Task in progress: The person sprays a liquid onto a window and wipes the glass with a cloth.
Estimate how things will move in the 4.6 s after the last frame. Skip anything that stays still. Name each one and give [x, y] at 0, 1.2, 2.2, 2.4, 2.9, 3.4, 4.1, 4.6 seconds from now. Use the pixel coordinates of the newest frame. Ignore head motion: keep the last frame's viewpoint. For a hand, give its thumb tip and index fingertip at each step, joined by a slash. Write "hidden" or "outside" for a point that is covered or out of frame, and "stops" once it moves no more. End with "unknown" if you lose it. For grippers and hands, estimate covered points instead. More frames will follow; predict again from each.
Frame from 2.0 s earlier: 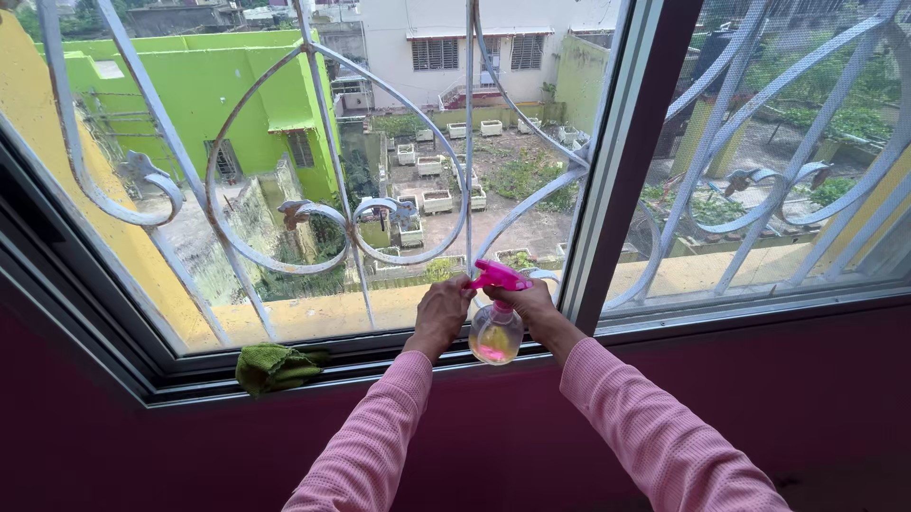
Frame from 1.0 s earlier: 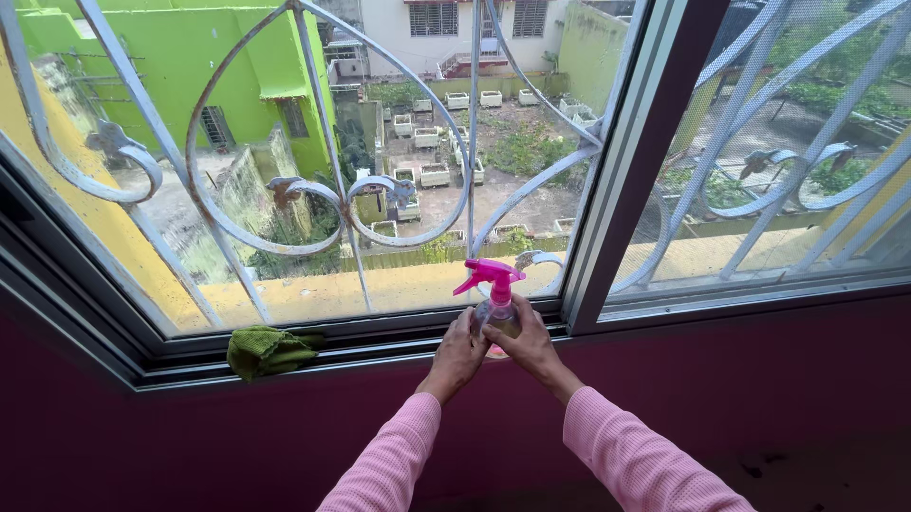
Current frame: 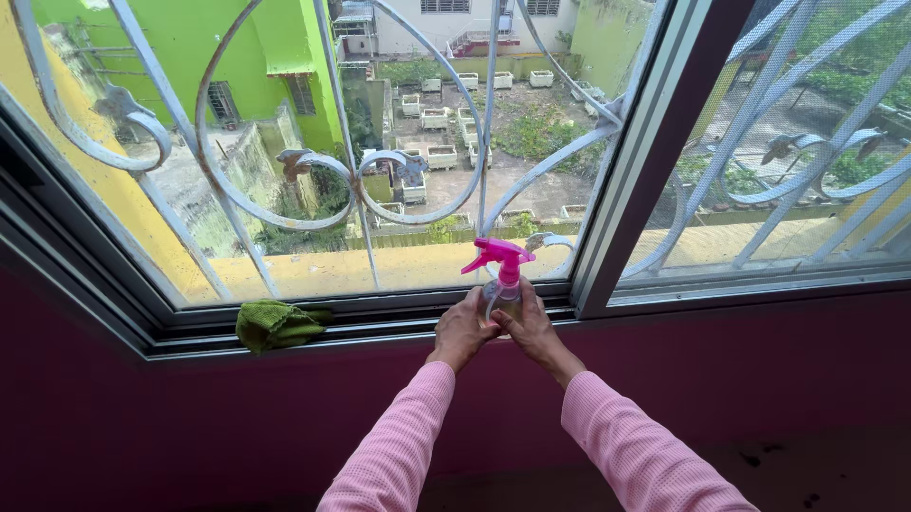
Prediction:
green cleaning cloth: [276, 326] [276, 326] [259, 324] [266, 297] [298, 285] [305, 291] [295, 276] [306, 279]
left hand: [504, 329]/[483, 294] [342, 329]/[321, 296] [228, 296]/[222, 292] [232, 255]/[226, 252] [264, 223]/[259, 216] [269, 216]/[256, 203] [269, 266]/[258, 266] [271, 261]/[277, 265]
right hand: [490, 313]/[515, 272] [339, 297]/[341, 294] [253, 294]/[263, 287] [258, 257]/[256, 246] [298, 231]/[283, 218] [280, 203]/[282, 197] [287, 198]/[291, 191] [293, 205]/[313, 203]

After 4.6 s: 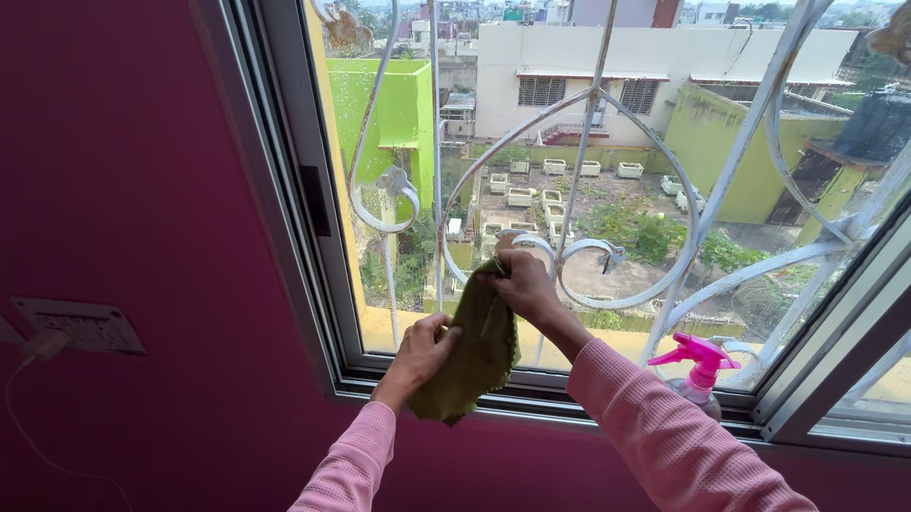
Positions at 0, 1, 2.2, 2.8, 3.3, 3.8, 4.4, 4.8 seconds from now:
green cleaning cloth: [473, 346] [461, 369] [465, 375] [464, 382] [467, 347] [464, 354] [471, 352] [468, 346]
left hand: [448, 325]/[449, 328] [455, 320]/[453, 317] [447, 315]/[447, 337] [440, 312]/[455, 335] [441, 339]/[437, 325] [446, 332]/[438, 331] [468, 333]/[456, 336] [442, 308]/[455, 313]
right hand: [482, 276]/[498, 276] [474, 334]/[475, 315] [466, 333]/[454, 340] [460, 346]/[481, 348] [477, 324]/[480, 327] [479, 316]/[479, 322] [472, 302]/[468, 306] [467, 307]/[468, 292]

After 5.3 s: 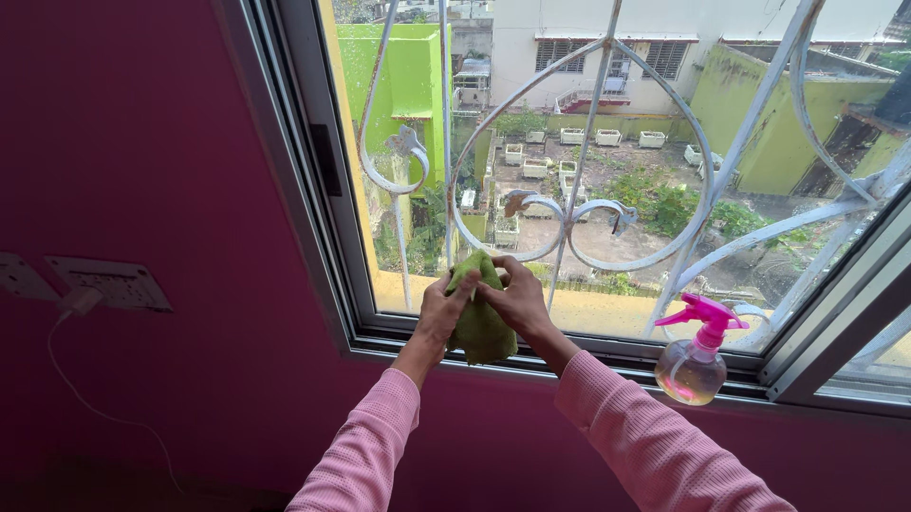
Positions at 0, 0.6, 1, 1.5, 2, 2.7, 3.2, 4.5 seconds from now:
green cleaning cloth: [480, 310] [472, 304] [466, 277] [485, 231] [496, 212] outside outside outside
left hand: [458, 268]/[478, 283] [441, 255]/[451, 267] [433, 243]/[414, 237] [466, 229]/[472, 197] [472, 191]/[464, 156] [439, 16]/outside [440, 17]/outside [419, 13]/outside
right hand: [476, 285]/[489, 264] [469, 284]/[464, 280] [478, 252]/[470, 240] [496, 235]/[506, 194] [518, 196]/[499, 171] outside outside outside

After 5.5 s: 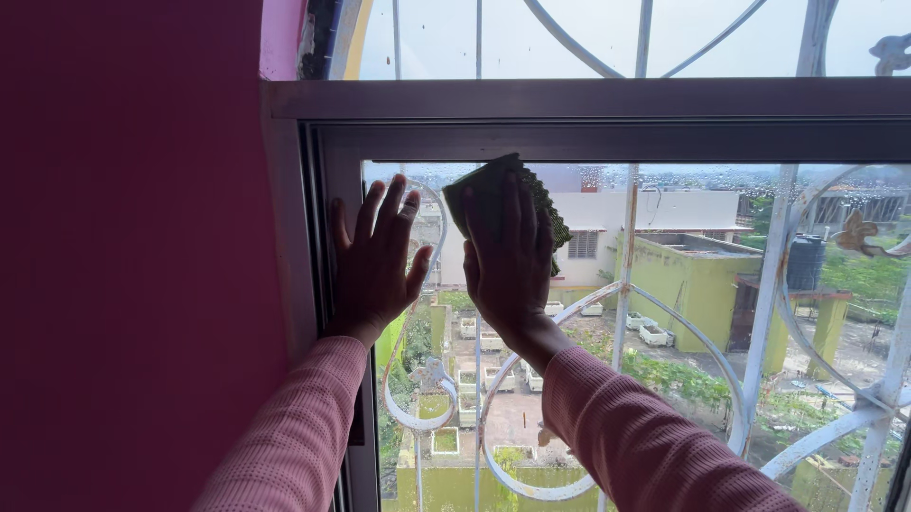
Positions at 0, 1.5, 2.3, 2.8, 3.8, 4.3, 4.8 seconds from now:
green cleaning cloth: [505, 213] [483, 214] [459, 221] [456, 219] [450, 212] [436, 218] [430, 210]
left hand: [428, 242]/[410, 194] [414, 239]/[391, 196] [431, 263]/[383, 198] [432, 269]/[378, 197] [433, 265]/[380, 194] [426, 257]/[376, 190] [397, 241]/[374, 192]
right hand: [472, 238]/[472, 189] [452, 237]/[449, 190] [438, 254]/[418, 212] [433, 251]/[413, 212] [420, 237]/[403, 202] [405, 259]/[383, 221] [392, 241]/[382, 195]

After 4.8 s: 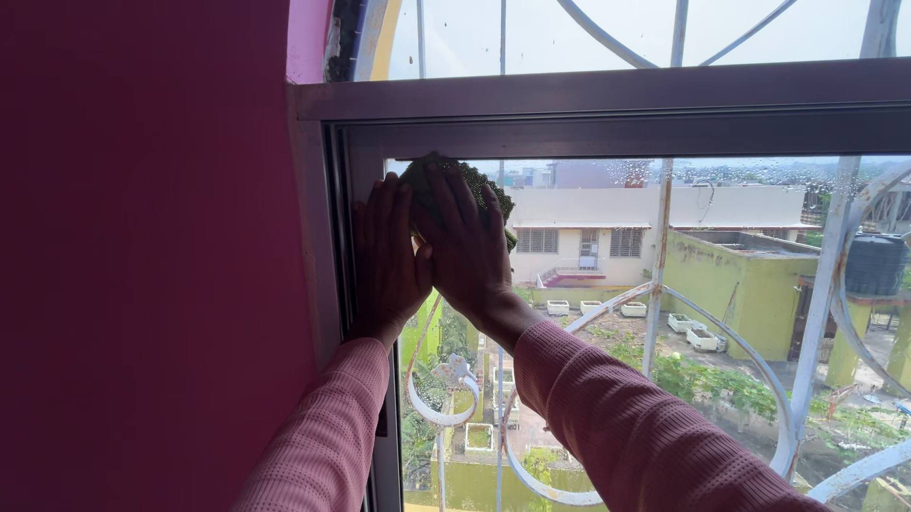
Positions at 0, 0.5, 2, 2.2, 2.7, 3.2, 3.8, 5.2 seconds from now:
green cleaning cloth: [457, 205] [453, 205] [465, 199] [478, 198] [468, 197] [498, 198] [471, 199] [491, 192]
left hand: [425, 236]/[401, 187] [424, 239]/[404, 191] [448, 241]/[409, 185] [461, 247]/[412, 185] [441, 240]/[416, 184] stops
right hand: [419, 236]/[409, 190] [416, 239]/[411, 189] [450, 231]/[424, 197] [450, 221]/[446, 185] [443, 229]/[433, 179] [468, 218]/[473, 175] [450, 227]/[446, 181] [468, 220]/[467, 179]

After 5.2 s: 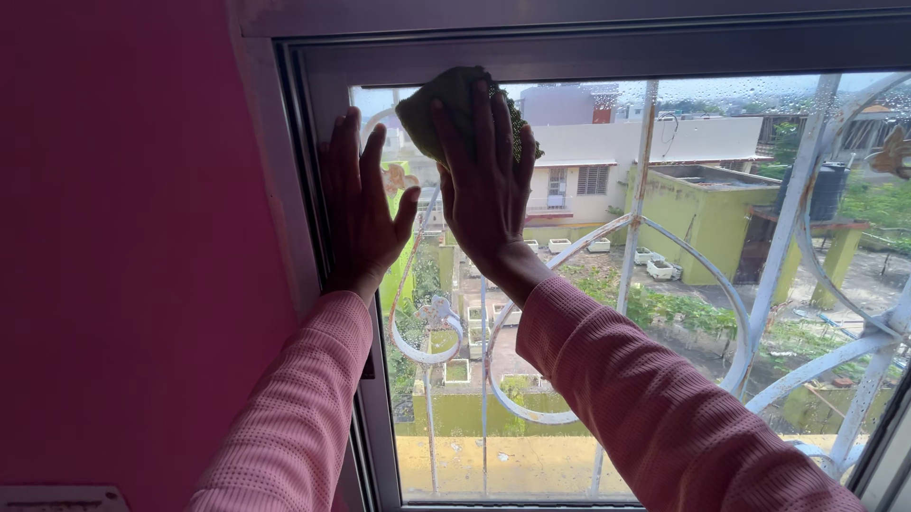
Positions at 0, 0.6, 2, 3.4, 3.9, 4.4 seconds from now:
green cleaning cloth: [467, 122] [434, 132] [437, 140] [433, 142] [433, 128] [433, 130]
right hand: [442, 155]/[439, 107] [405, 168]/[398, 115] [409, 185]/[392, 143] [413, 175]/[405, 124] [413, 155]/[394, 120] [411, 165]/[397, 135]

